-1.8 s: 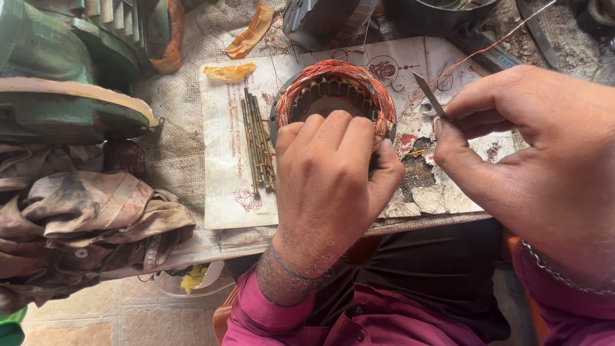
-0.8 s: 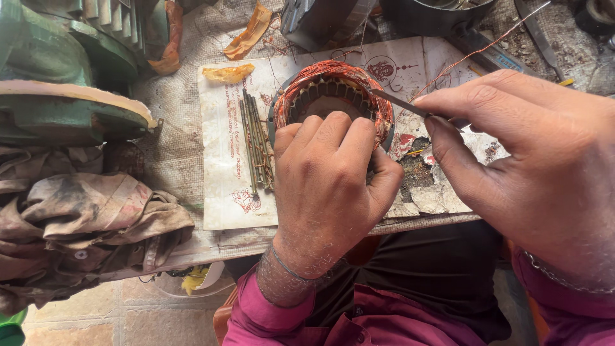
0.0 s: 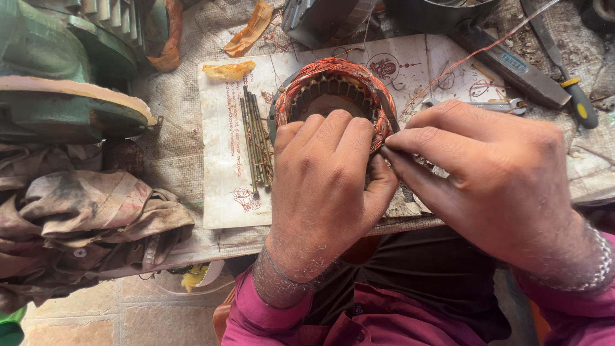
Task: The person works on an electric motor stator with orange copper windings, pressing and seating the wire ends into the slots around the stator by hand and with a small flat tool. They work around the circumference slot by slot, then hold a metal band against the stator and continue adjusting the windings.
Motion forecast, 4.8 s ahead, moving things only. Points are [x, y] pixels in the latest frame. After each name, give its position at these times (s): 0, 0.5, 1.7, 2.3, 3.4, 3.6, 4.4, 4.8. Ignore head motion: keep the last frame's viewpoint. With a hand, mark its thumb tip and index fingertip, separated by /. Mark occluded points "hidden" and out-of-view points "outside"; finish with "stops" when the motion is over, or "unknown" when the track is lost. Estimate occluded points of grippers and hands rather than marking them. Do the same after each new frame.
motor stator with copper windings: [332, 111] [441, 92] outside outside outside outside outside outside
small flat metal blade: [389, 113] [491, 96] outside outside outside outside outside outside
left hand: [381, 159]/[367, 148] [478, 139]/[475, 121] outside outside outside outside outside outside
right hand: [394, 160]/[398, 141] [488, 138]/[495, 114] outside outside outside outside outside outside

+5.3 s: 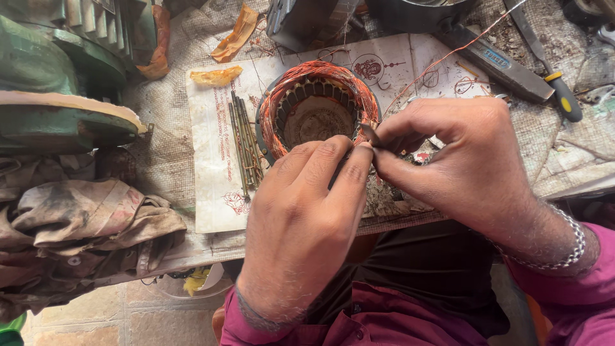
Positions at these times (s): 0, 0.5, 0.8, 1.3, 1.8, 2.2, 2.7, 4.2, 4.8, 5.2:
motor stator with copper windings: [318, 114] [309, 117] [309, 117] [311, 118] [314, 117] [315, 117] [261, 120] [254, 131] [279, 123] [272, 127]
small flat metal blade: [370, 135] [366, 139] [367, 143] [393, 116] [379, 119] hidden hidden [343, 199] [321, 160] [271, 172]
left hand: [360, 182]/[364, 142] [345, 180]/[347, 145] [345, 192]/[354, 146] [353, 201]/[357, 145] [365, 173]/[365, 155] [355, 180]/[357, 162] [299, 183]/[277, 183] [243, 187]/[223, 162] [268, 175]/[254, 171] [259, 177]/[248, 179]
right hand: [379, 154]/[378, 140] [372, 157]/[374, 137] [375, 163]/[372, 149] [385, 145]/[401, 107] [400, 116]/[395, 110] [404, 117]/[406, 113] [344, 156]/[340, 156] [363, 219]/[370, 189] [363, 181]/[350, 158] [306, 189]/[280, 170]

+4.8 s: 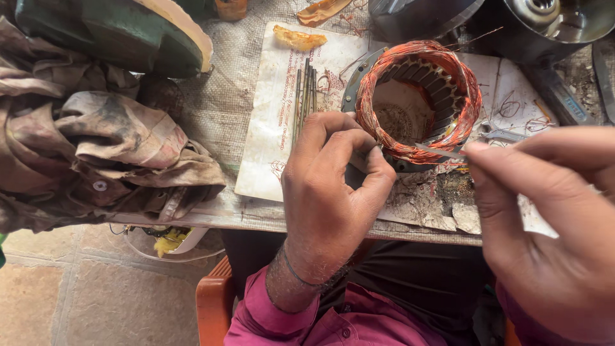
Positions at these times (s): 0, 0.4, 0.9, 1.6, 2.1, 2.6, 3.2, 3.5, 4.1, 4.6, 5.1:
small flat metal blade: [442, 152] [393, 149] [392, 152] [388, 152] [391, 145] [388, 143] [387, 147] [388, 151] [390, 157] [392, 157] [395, 159]
left hand: [376, 152]/[368, 143] [367, 151]/[359, 150] [366, 154]/[359, 153] [373, 156]/[361, 154] [374, 156]/[362, 154] [376, 156]/[362, 156] [378, 156]/[366, 154] [380, 155]/[370, 154] [384, 160]/[375, 159] stops
right hand: [479, 182]/[486, 157] [421, 174]/[415, 149] [423, 180]/[414, 150] [411, 168]/[406, 145] [420, 164]/[411, 144] [434, 162]/[410, 142] [420, 171]/[404, 150] [410, 178]/[401, 158] [411, 183]/[401, 164] [414, 188]/[406, 166] [429, 194]/[421, 173]

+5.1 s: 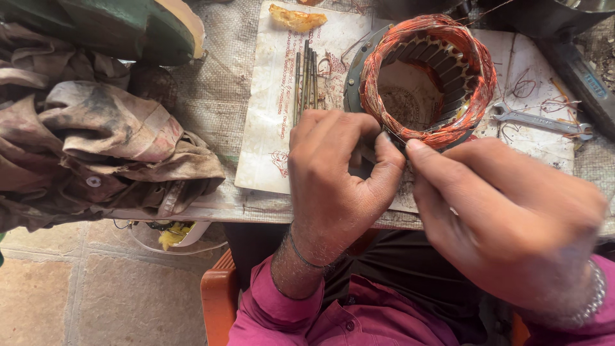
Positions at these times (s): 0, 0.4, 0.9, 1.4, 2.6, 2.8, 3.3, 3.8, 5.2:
small flat metal blade: [397, 139] [406, 150] [400, 140] [398, 142] [508, 116] [531, 110] [558, 98] hidden hidden
left hand: [384, 140]/[373, 144] [381, 139]/[373, 143] [384, 139]/[372, 144] [388, 138]/[375, 142] [359, 129]/[349, 145] [350, 126]/[341, 139] [340, 117]/[320, 116] [369, 117]/[352, 116] [444, 191]/[458, 187]
right hand: [433, 176]/[425, 153] [435, 188]/[438, 161] [423, 170]/[418, 149] [422, 174]/[407, 149] [491, 178]/[503, 146] [539, 174]/[558, 141] [580, 171]/[591, 143] outside outside

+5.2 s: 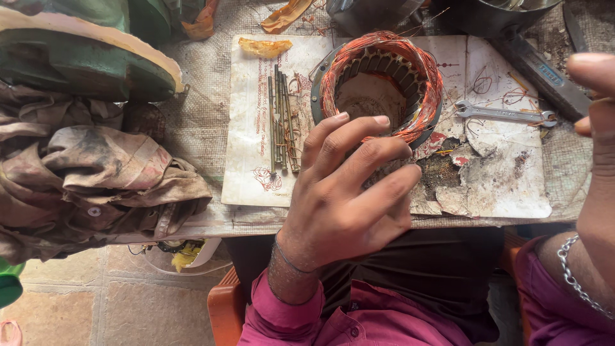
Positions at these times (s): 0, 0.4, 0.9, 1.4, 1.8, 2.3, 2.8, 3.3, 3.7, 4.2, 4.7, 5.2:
motor stator with copper windings: [379, 95] [379, 95] [379, 95] [376, 95] [378, 97] [380, 99] [382, 101] [384, 103] [383, 103] [384, 106] [384, 104] [381, 108]
small flat metal blade: hidden [532, 88] [408, 149] [403, 138] [402, 146] [405, 136] [414, 141] [413, 141] [410, 139] [413, 141] stops
left hand: [398, 187]/[405, 181] [349, 136]/[332, 141] [370, 140]/[318, 104] [385, 157]/[358, 126] [395, 154]/[372, 138] [406, 157]/[398, 135] [409, 165]/[404, 142] [413, 162]/[406, 136] [414, 162]/[405, 137] [414, 168]/[405, 142] [409, 165]/[404, 143] [403, 168]/[405, 150]
right hand: [608, 136]/[579, 113] [536, 138]/[535, 117] [432, 173]/[438, 158] [432, 172]/[425, 142] [438, 187]/[424, 158] [439, 174]/[420, 141] [443, 172]/[440, 142] [437, 168]/[438, 148] [435, 168]/[436, 147] [438, 168]/[440, 149] [451, 167]/[438, 151] [468, 183]/[428, 148]

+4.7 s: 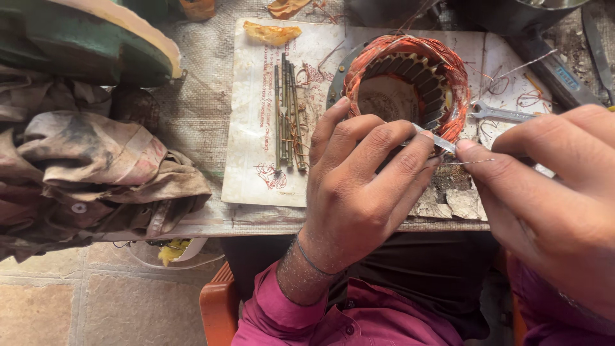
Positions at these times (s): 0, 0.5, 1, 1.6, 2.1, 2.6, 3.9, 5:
motor stator with copper windings: [401, 97] [396, 103] [393, 102] [395, 104] [395, 104] [398, 104] [415, 105] [408, 85]
small flat metal blade: [435, 138] [434, 142] [435, 141] [439, 139] [447, 138] [451, 137] [532, 124] [461, 128]
left hand: [429, 164]/[428, 140] [424, 166]/[429, 148] [422, 166]/[432, 133] [430, 166]/[433, 123] [432, 167]/[437, 122] [432, 167]/[441, 119] [445, 165]/[450, 107] [431, 141]/[449, 76]
right hand: [471, 167]/[461, 150] [489, 185]/[451, 146] [485, 166]/[452, 140] [508, 176]/[464, 144] [504, 153]/[465, 131] [509, 155]/[473, 137] [579, 167]/[594, 140] [452, 144]/[466, 124]

